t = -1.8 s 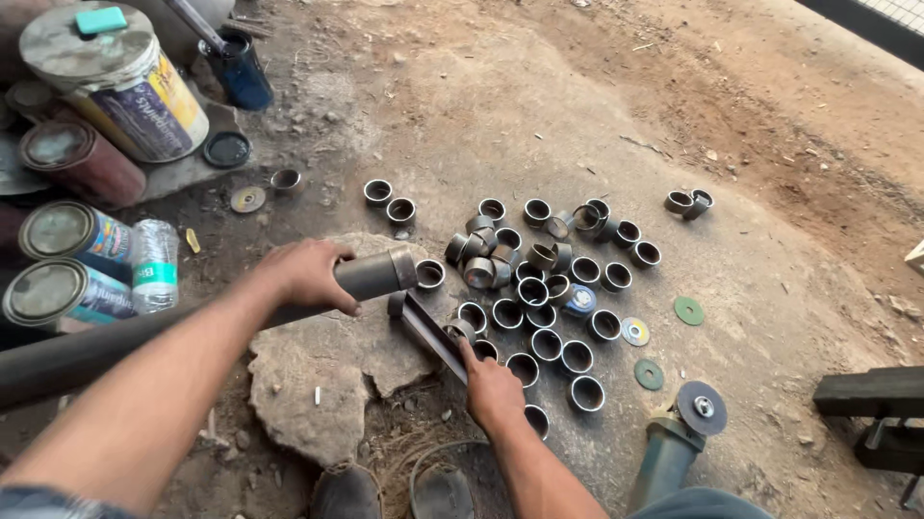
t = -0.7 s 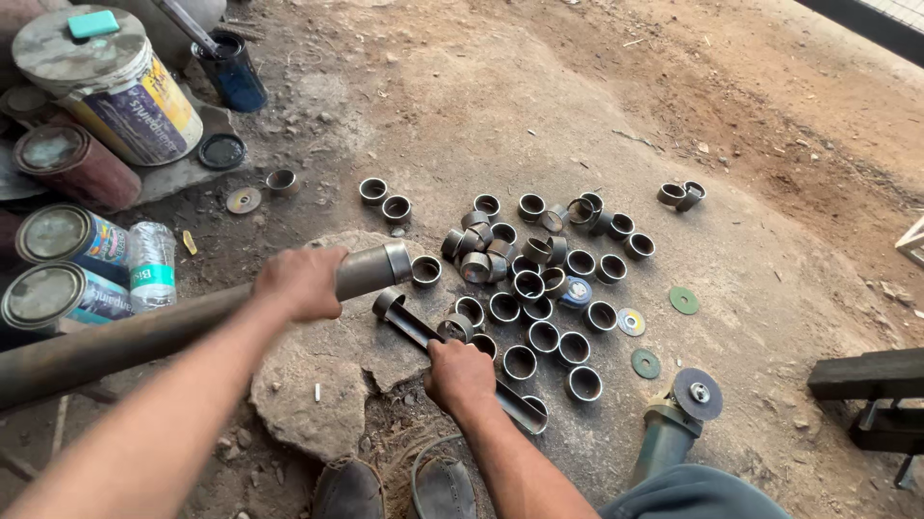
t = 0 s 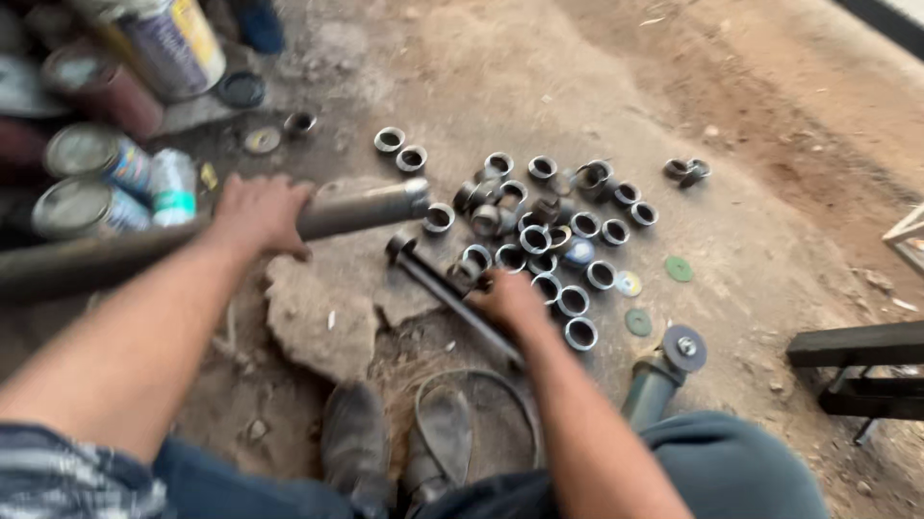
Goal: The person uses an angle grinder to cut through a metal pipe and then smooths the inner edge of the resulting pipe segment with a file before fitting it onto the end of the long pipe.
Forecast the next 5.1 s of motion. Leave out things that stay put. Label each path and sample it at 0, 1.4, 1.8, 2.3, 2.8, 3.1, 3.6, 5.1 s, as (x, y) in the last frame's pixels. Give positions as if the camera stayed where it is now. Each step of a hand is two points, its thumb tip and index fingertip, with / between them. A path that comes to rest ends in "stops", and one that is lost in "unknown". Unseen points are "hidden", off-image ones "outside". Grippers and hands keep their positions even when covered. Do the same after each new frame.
long steel pipe: (209, 241) (147, 253) (134, 246) (149, 252) (157, 254) (158, 255) (155, 254) (164, 250)
small white chalk piece: (332, 319) (324, 328) (345, 289) (374, 237) (405, 179) (405, 180) (406, 180) hidden
left hand: (307, 264)/(311, 192) (281, 240)/(279, 213) (284, 249)/(278, 216) (270, 244)/(278, 223) (279, 240)/(280, 211) (284, 243)/(279, 211) (287, 245)/(277, 211) (278, 223)/(286, 199)
right hand: (470, 302)/(481, 288) (332, 314)/(332, 320) (363, 318)/(364, 321) (431, 177)/(432, 183) (409, 171)/(404, 170) (402, 170)/(402, 173) (402, 170)/(400, 175) (407, 170)/(388, 168)

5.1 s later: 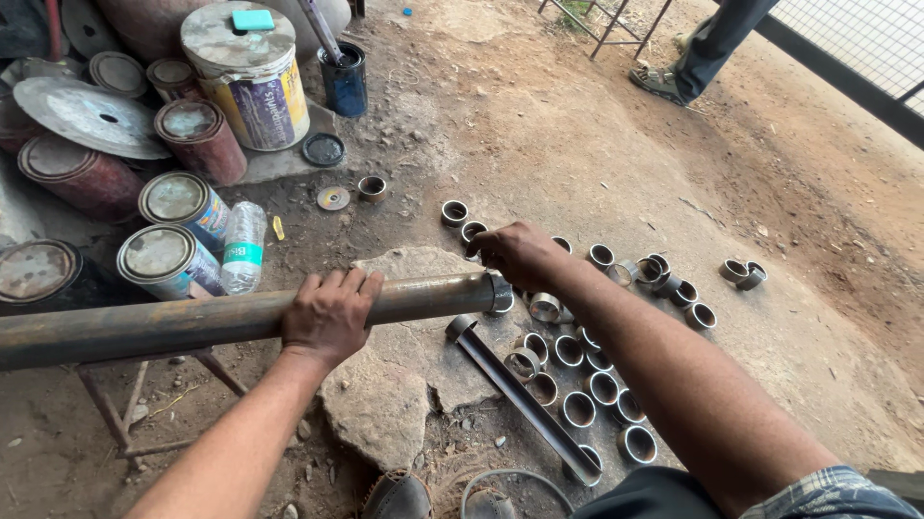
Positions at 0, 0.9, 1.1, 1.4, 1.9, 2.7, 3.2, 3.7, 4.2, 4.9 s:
left hand: (359, 299)/(370, 276) (344, 305)/(360, 296) (344, 318)/(359, 297) (352, 303)/(370, 283) (353, 294)/(365, 279) (353, 293)/(369, 281) (349, 329)/(364, 292) (348, 304)/(368, 295) (349, 332)/(363, 292) (346, 336)/(368, 298)

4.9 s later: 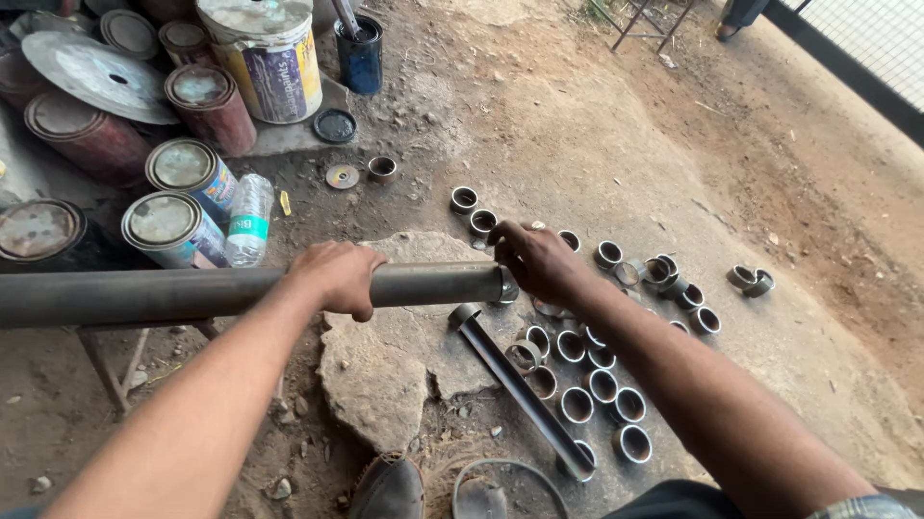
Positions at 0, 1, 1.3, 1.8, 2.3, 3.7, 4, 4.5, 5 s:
long steel pipe: (248, 293) (252, 285) (250, 289) (245, 292) (250, 292) (240, 290) (262, 290) (243, 301) (226, 302)
left hand: (356, 313)/(379, 275) (363, 314)/(383, 270) (359, 271)/(380, 256) (362, 320)/(377, 279) (352, 278)/(373, 266) (359, 320)/(375, 278) (364, 315)/(372, 278) (365, 326)/(399, 250) (343, 344)/(371, 286)
right hand: (497, 250)/(493, 242) (496, 247)/(495, 244) (495, 243)/(493, 235) (494, 249)/(491, 244) (494, 240)/(493, 236) (502, 273)/(493, 261) (562, 341)/(550, 320) (536, 393)/(532, 391) (466, 403)/(453, 386)

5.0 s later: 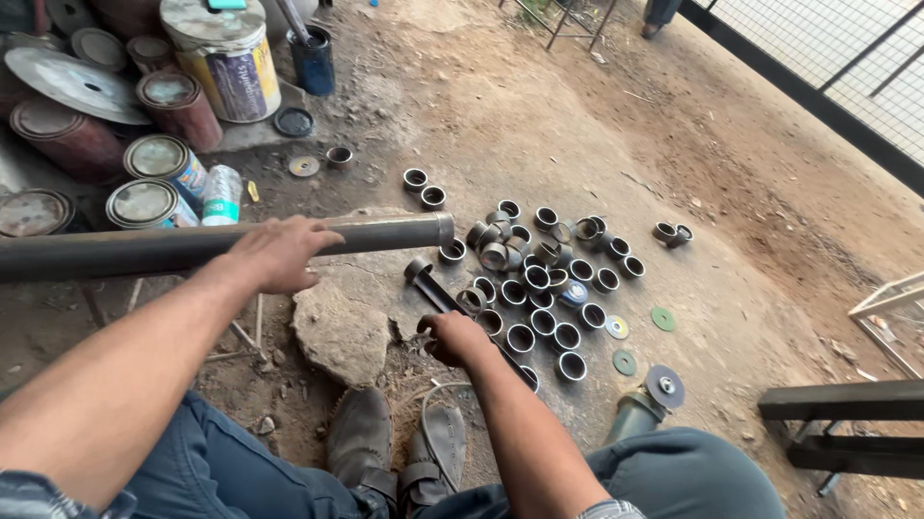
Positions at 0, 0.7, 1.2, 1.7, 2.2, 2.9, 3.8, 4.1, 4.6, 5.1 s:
long steel pipe: (219, 247) (209, 244) (215, 239) (212, 242) (203, 245) (194, 246) (199, 246) (199, 247) (208, 251) (251, 232)
split metal ring: (445, 229) (456, 227) (458, 225) (453, 228) (454, 227) (459, 230) (471, 228) (475, 223) (567, 274) (630, 271)
left hand: (319, 280)/(339, 235) (302, 258)/(327, 197) (274, 261)/(300, 202) (272, 261)/(291, 215) (278, 266)/(287, 215) (279, 269)/(286, 215) (283, 271)/(290, 215) (284, 273)/(291, 215) (282, 272)/(291, 218) (310, 261)/(315, 203)
right hand: (433, 343)/(421, 331) (463, 281)/(466, 265) (472, 255)/(455, 192) (452, 245)/(444, 213) (455, 247)/(444, 214) (460, 254)/(449, 222) (478, 255)/(460, 236) (481, 252)/(464, 236) (584, 296)/(564, 274) (610, 326)/(597, 283)

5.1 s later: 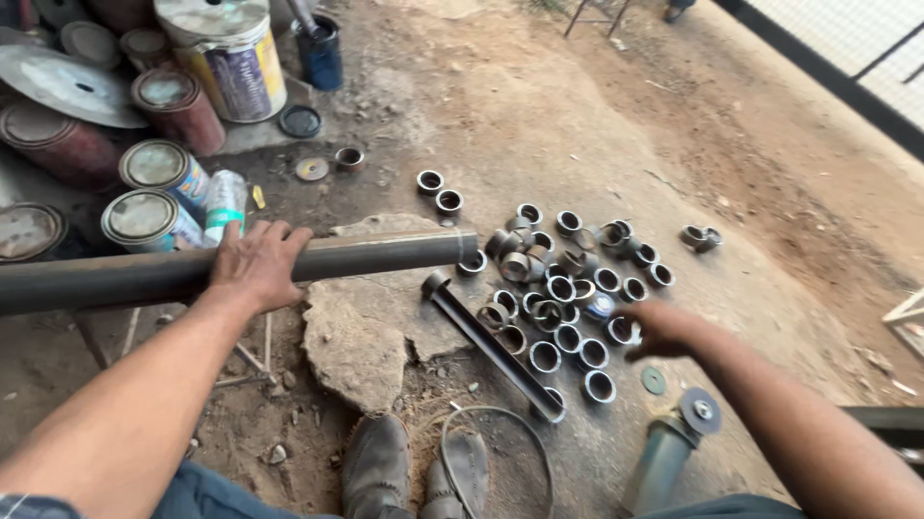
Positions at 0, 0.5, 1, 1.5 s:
long steel pipe: (237, 268) (246, 285) (318, 270) (302, 272)
split metal ring: (649, 302) (733, 303) hidden hidden
left hand: (303, 297)/(309, 233) (387, 294)/(375, 228) (439, 278)/(439, 226) (442, 281)/(443, 236)
right hand: (628, 364)/(614, 314) (705, 314)/(722, 301) (653, 442)/(676, 462) (645, 451)/(686, 463)

